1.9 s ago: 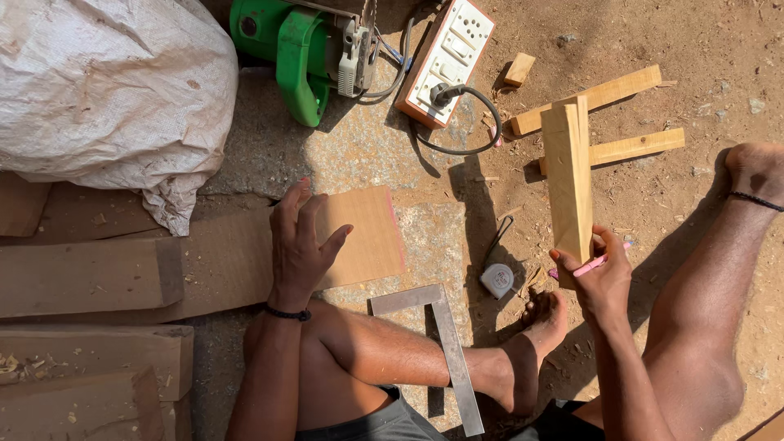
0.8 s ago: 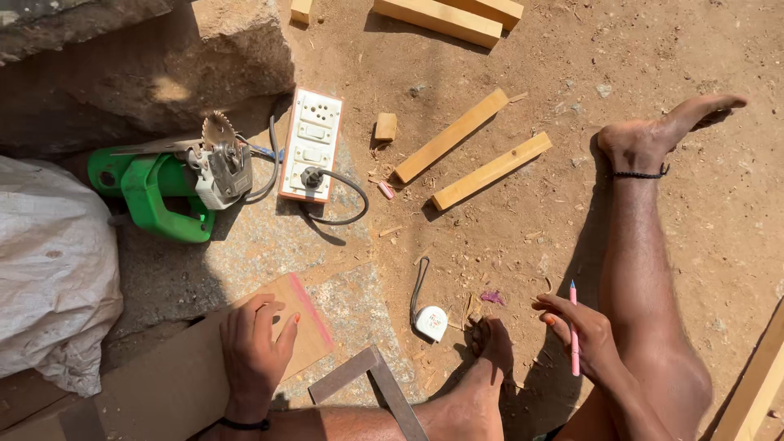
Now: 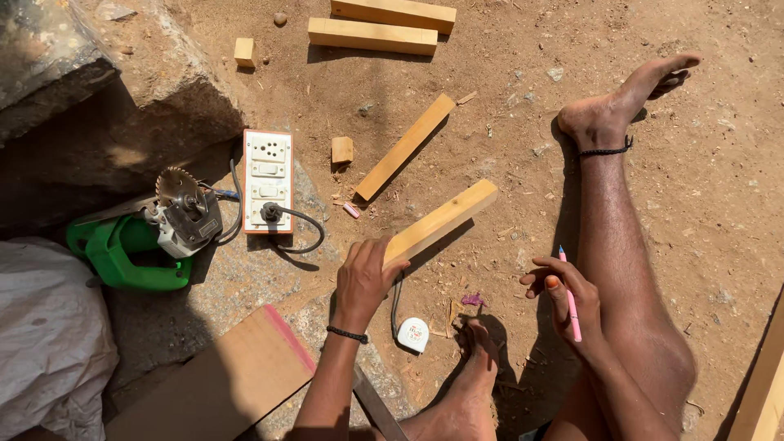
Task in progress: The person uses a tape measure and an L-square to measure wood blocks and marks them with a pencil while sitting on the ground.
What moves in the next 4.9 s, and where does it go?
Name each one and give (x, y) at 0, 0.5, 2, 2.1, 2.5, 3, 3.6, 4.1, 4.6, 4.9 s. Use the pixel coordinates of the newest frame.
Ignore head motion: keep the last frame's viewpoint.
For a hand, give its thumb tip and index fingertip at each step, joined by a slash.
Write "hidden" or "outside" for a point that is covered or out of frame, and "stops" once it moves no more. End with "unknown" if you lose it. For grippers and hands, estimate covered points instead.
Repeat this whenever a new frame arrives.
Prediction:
long pale wood block: (435, 225) (260, 334) (229, 371) (223, 378) stops
pink pencil: (571, 296) (406, 310) (432, 328) (434, 327) (427, 326) (411, 411) outside outside (354, 375) (308, 313)
white and blue tape measure: (413, 333) (413, 333) (413, 333) (413, 333) (413, 333) (387, 397) outside outside (241, 438) (222, 392)
left hand: (405, 264)/(385, 236) (210, 380)/(208, 387) (217, 405)/(172, 382) (224, 408)/(182, 387) (246, 412)/(227, 406) outside outside outside outside (208, 417)/(186, 398)
right hand: (549, 278)/(536, 259) (376, 301)/(375, 287) (403, 313)/(403, 300) (408, 315)/(409, 303) (404, 340)/(410, 304) (393, 423)/(384, 392) outside outside (316, 384)/(327, 381) (278, 321)/(295, 317)

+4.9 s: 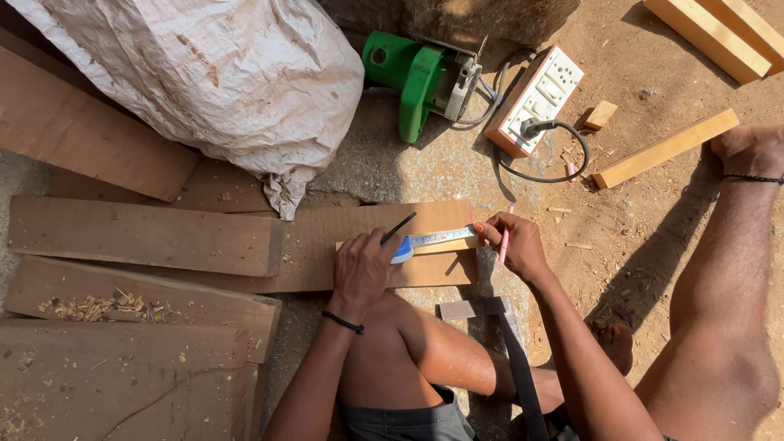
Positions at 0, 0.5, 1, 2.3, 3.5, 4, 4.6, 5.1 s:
long pale wood block: (414, 246) (414, 246) (414, 246) (414, 246) (414, 246) (414, 246) (401, 236) (406, 241)
pink pencil: (506, 236) (500, 229) (501, 229) (560, 267) (595, 319) (529, 356) (564, 338) (605, 323)
white and blue tape measure: (399, 250) (403, 239) (345, 249) (405, 282) hidden (594, 316) stops
left hand: (398, 261)/(400, 235) (398, 253)/(402, 222) (333, 258)/(338, 238) (396, 291)/(400, 267) (542, 354)/(527, 327) (428, 260)/(414, 227) (429, 240)/(411, 204) (438, 250)/(427, 228)
right hand: (477, 226)/(485, 233) (474, 220)/(481, 219) (474, 218)/(476, 220) (540, 239)/(523, 236) (581, 294)/(574, 288) (501, 349)/(522, 339) (534, 331)/(545, 304) (599, 324)/(582, 302)

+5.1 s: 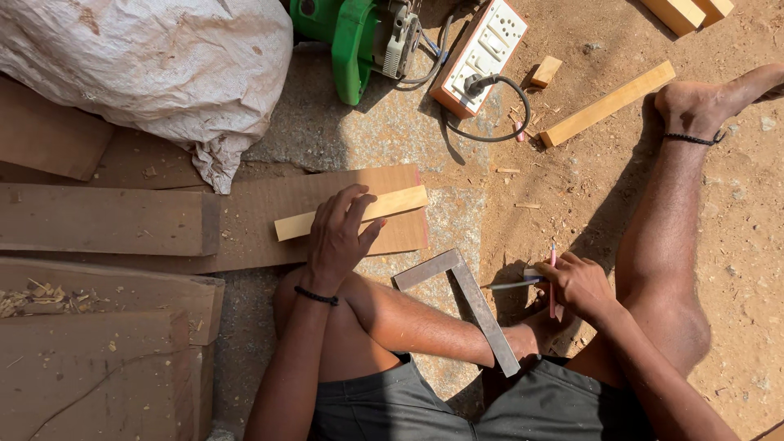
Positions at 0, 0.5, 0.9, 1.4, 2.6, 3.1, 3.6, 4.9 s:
pink pencil: (552, 283) (493, 298) (479, 313) (484, 291) (475, 187) (447, 256) (495, 237) (437, 237)
white and blue tape measure: (548, 277) (458, 259) (425, 247) (444, 307) (336, 213) (410, 252) (351, 249) (431, 283)
left hand: (382, 219)/(369, 197) (462, 271)/(477, 263) (441, 262)/(440, 237) (449, 326)/(448, 276) (348, 209)/(339, 210) (416, 236)/(402, 200) (367, 247)/(357, 245) (419, 252)/(413, 270)
right hand: (547, 285)/(531, 265) (461, 287)/(470, 271) (442, 307)/(452, 287) (452, 299)/(453, 284) (450, 173)/(452, 173) (413, 265)/(422, 246) (464, 243)/(468, 237) (412, 221)/(414, 225)

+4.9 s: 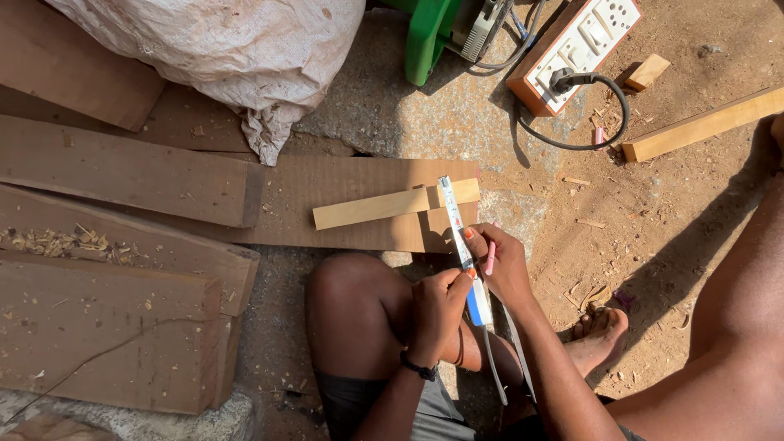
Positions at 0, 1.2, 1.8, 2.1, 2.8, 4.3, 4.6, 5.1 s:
long pale wood block: (396, 203) (392, 206) (398, 208) (397, 207) (396, 209) (399, 210) (399, 210) (418, 208)
pink pencil: (491, 256) (491, 210) (496, 207) (496, 207) (495, 209) (498, 209) (499, 210) (523, 220)
white and blue tape measure: (479, 305) (472, 308) (471, 309) (472, 309) (472, 309) (473, 311) (472, 313) (469, 326)
left hand: (471, 271)/(461, 288) (465, 278)/(472, 284) (465, 278)/(463, 288) (466, 278)/(466, 291) (468, 279)/(467, 290) (469, 282)/(468, 289) (472, 285)/(470, 292) (469, 290)/(464, 297)
right hand: (467, 235)/(467, 238) (468, 211)/(469, 183) (472, 214)/(472, 183) (474, 212)/(473, 182) (477, 212)/(472, 183) (478, 216)/(475, 185) (475, 217)/(476, 188) (493, 224)/(494, 217)

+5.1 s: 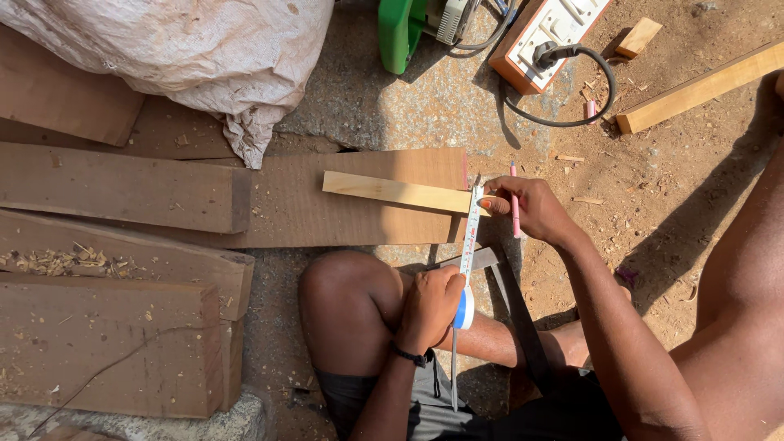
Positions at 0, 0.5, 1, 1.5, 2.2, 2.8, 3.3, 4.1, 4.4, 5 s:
long pale wood block: (408, 194) (409, 199) (410, 199) (409, 207) (409, 204) (411, 202) (411, 209) (412, 203) stops
white and blue tape measure: (463, 309) (471, 310) (473, 314) (472, 314) (480, 310) (469, 311) (435, 312) (433, 303) stops
left hand: (461, 273)/(458, 280) (467, 276)/(458, 289) (467, 281)/(460, 292) (463, 283)/(455, 296) (471, 280)/(461, 295) (472, 285)/(467, 288) (433, 289)/(434, 297) (433, 279)/(434, 288) (433, 278)/(436, 288) (435, 276)/(445, 279)
right hand: (484, 206)/(486, 198) (488, 199)/(486, 191) (489, 196)/(487, 188) (487, 193)/(486, 190) (488, 192)/(489, 190) (492, 196)/(491, 182) (489, 214)/(489, 189) (485, 208)/(486, 203) stops

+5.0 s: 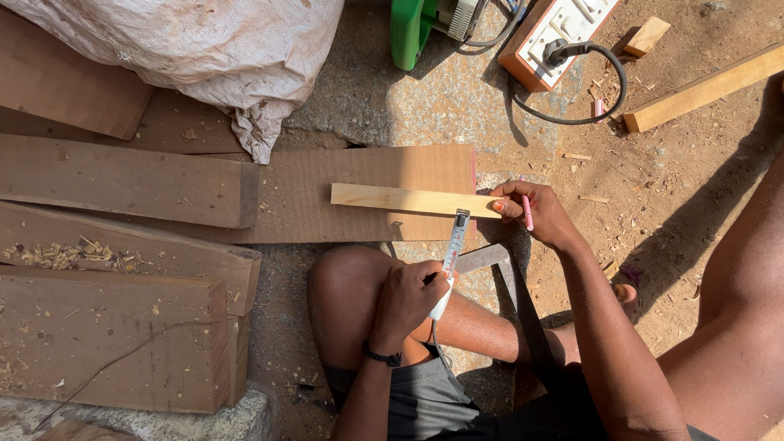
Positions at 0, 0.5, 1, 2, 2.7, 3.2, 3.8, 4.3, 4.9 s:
pink pencil: (527, 209) (527, 211) (528, 211) (528, 210) (522, 204) (510, 202) (516, 198) (537, 191) (506, 189)
white and blue tape measure: (442, 298) (443, 299) (442, 300) (442, 300) (434, 306) (401, 258) (384, 235) (394, 226) (387, 226)
left hand: (441, 274)/(451, 277) (442, 276)/(447, 283) (443, 277)/(440, 287) (445, 276)/(433, 290) (438, 281)/(431, 293) (417, 228)/(411, 234) (402, 208)/(398, 213) (410, 202)/(402, 206) (411, 207)/(402, 207)
right hand: (494, 206)/(493, 200) (493, 207)/(493, 201) (493, 208)/(494, 200) (494, 206)/(494, 200) (489, 215)/(493, 188) (475, 208)/(487, 177) (485, 210)/(496, 173) (502, 188)/(509, 170) (471, 193)/(476, 181)

